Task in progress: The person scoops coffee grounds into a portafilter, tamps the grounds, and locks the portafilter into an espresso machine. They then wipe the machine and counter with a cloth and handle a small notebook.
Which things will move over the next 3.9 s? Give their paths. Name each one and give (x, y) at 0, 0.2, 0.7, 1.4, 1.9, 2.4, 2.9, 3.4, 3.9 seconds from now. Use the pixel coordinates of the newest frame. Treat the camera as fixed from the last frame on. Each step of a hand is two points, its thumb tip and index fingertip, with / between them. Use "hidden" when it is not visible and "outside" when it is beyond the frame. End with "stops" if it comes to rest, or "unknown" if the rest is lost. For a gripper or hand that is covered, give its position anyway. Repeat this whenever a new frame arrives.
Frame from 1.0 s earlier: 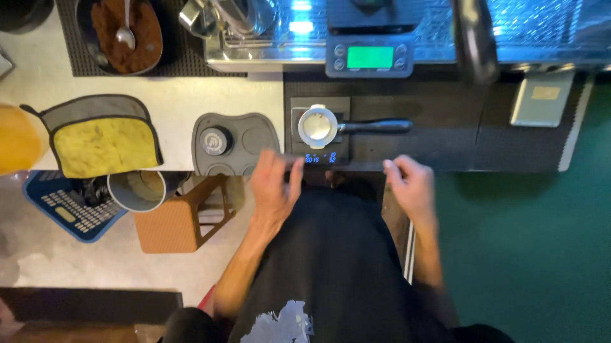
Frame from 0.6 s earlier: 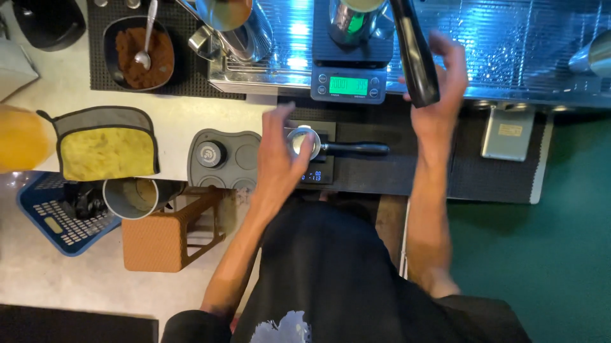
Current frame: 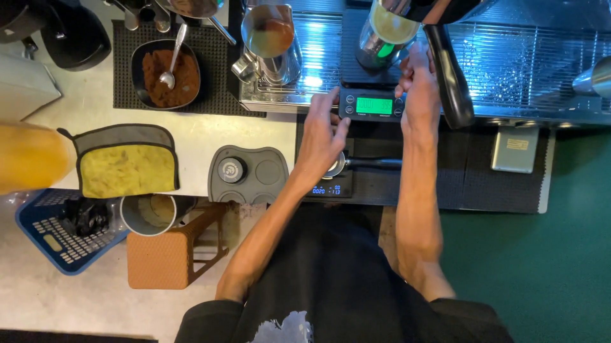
steel pitcher with dark coffee: (270, 43) (270, 43) (270, 43) (261, 47) (251, 35) (255, 37) (259, 40) (256, 43) (253, 48)
steel pitcher with espresso crema: (387, 34) (384, 32) (388, 46) (333, 67) (264, 23) (250, 20) (236, 22) hidden hidden
digital scale with green display: (372, 78) (373, 77) (396, 62) (396, 62) (396, 62) (396, 62) hidden hidden hidden
left hand: (349, 117)/(342, 87) (354, 118)/(348, 90) (285, 101)/(254, 78) (233, 64)/(235, 88) (232, 54)/(236, 78) (228, 50)/(234, 78) (230, 49)/(238, 76) (228, 50)/(237, 75) (226, 52)/(237, 73)
right hand: (416, 46)/(410, 62) (418, 46)/(410, 65) (429, 66)/(419, 87) (385, 93)/(377, 113) (324, 44)/(329, 70) (312, 34)/(320, 51) (299, 33)/(311, 49) (286, 31)/(299, 47) (280, 30)/(290, 34)

